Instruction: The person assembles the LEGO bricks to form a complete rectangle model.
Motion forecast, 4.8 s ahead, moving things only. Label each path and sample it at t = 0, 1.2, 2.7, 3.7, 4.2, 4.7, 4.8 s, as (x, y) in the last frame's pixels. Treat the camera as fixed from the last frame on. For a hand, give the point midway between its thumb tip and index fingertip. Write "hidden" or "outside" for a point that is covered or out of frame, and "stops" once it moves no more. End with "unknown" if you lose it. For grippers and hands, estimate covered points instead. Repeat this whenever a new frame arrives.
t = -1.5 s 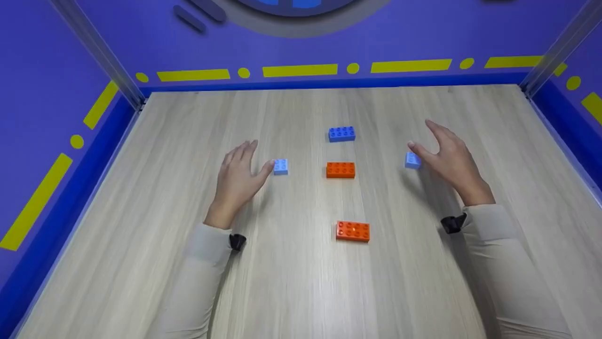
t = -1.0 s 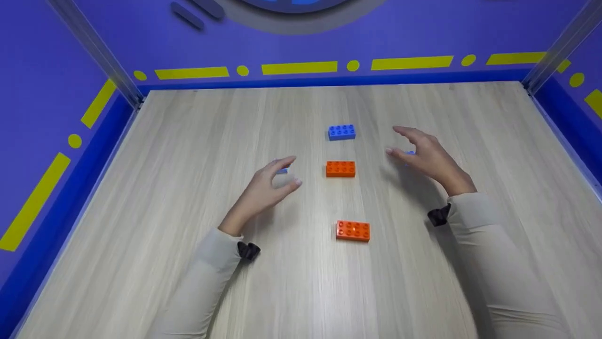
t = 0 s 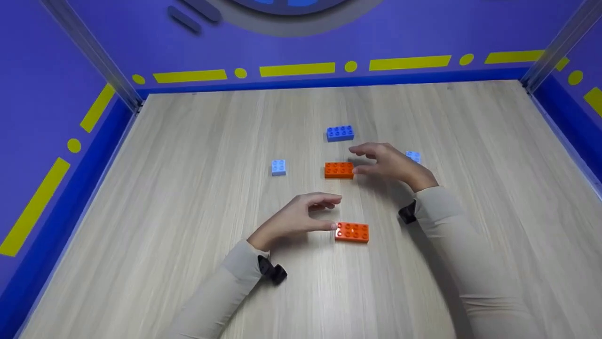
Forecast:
orange 2x4 LEGO brick: (352, 232) (351, 233) (342, 221) (336, 213) (334, 209) stops
orange 2x4 LEGO brick: (339, 169) (339, 170) (344, 173) (350, 177) (353, 180) stops
left hand: (341, 215) (350, 236) (341, 225) (336, 216) (334, 213) stops
right hand: (354, 165) (347, 176) (351, 179) (358, 183) (362, 185) stops

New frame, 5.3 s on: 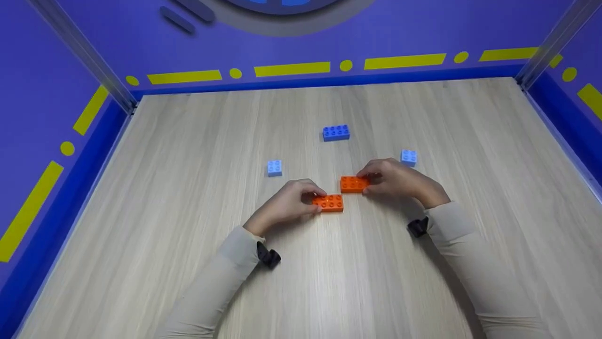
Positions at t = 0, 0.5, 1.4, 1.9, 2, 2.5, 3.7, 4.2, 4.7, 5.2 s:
right hand: (364, 190) (366, 193) (368, 198) (368, 199) (367, 199) (367, 200) (362, 188) (357, 166) (352, 152) (347, 144)

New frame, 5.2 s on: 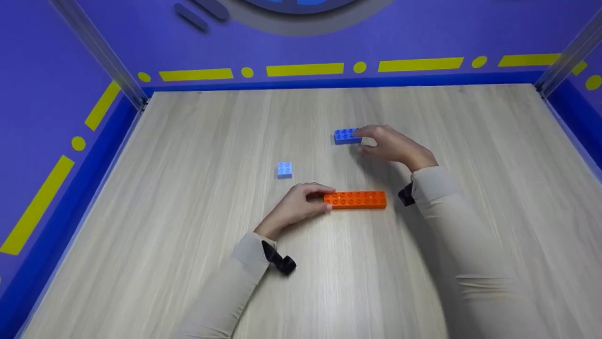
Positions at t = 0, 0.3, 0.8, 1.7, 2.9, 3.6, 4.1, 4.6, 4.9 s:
blue 2x4 LEGO brick: (348, 137) (348, 137) (348, 136) (349, 147) (353, 163) (355, 167) (355, 170) (358, 172) (359, 175)
right hand: (359, 147) (355, 144) (352, 143) (354, 152) (358, 167) (360, 171) (360, 175) (364, 177) (364, 180)

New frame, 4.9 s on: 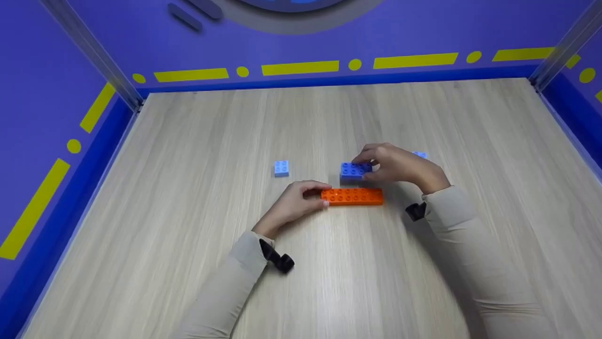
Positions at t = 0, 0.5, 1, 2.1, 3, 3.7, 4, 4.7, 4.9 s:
blue 2x4 LEGO brick: (356, 171) (356, 176) (355, 180) (353, 188) stops
right hand: (361, 177) (361, 182) (360, 185) (359, 194) stops

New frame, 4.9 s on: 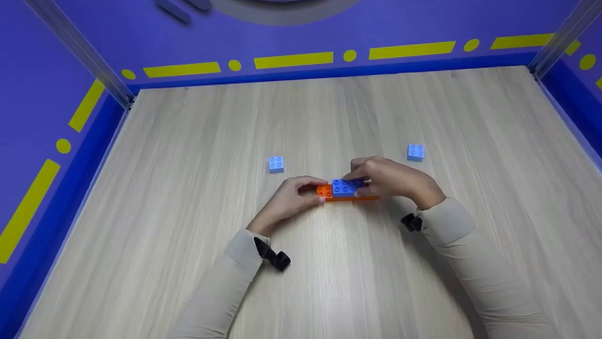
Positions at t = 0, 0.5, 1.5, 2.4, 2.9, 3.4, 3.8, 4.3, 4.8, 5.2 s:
left hand: (330, 194) (329, 195) (330, 195) (328, 190) (321, 182) (305, 171) (292, 166) (283, 165) stops

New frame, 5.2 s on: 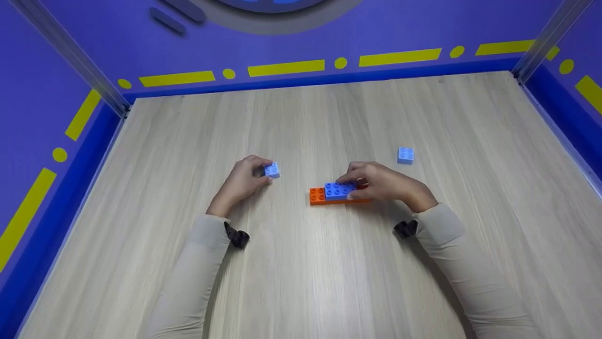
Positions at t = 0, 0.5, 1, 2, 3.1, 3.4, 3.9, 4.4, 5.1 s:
light blue 2x2 LEGO brick: (272, 170) (272, 172) (274, 172) (284, 175) (301, 180) (304, 181) (309, 185) (313, 188) (317, 191)
left hand: (275, 174) (276, 175) (278, 175) (289, 177) (304, 184) (307, 185) (312, 188) (317, 191) (320, 193)

